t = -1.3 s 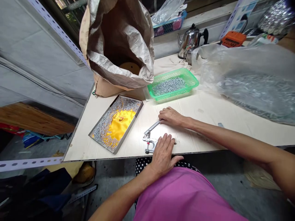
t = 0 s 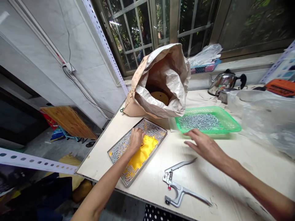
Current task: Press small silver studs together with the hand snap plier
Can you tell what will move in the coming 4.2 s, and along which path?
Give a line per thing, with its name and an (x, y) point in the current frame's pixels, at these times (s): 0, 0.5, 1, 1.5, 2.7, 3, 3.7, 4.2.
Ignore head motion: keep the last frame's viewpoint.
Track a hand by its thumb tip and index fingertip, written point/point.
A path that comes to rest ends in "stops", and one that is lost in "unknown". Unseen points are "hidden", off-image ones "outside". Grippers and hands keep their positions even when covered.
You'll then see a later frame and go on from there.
small silver stud: hidden hidden hidden (167, 181) (173, 194) stops
left hand: (144, 132)/(143, 131) (137, 151)/(138, 150) (144, 153)/(143, 156) (166, 180)/(164, 181) (177, 194)/(169, 198) (179, 199)/(170, 201) (178, 199)/(171, 201) (177, 198)/(170, 202)
right hand: (187, 140)/(184, 135) (202, 170)/(197, 167) (202, 190)/(196, 188) (203, 197)/(196, 194) (212, 202)/(204, 204) (212, 201)/(205, 204) (196, 201)/(186, 166) (194, 195)/(192, 176)

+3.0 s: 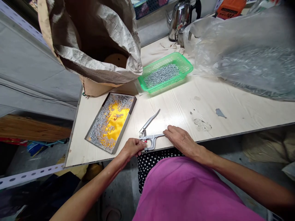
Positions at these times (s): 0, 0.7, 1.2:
right hand: (171, 134)/(168, 139) (163, 139)/(153, 120) (161, 137)/(158, 125)

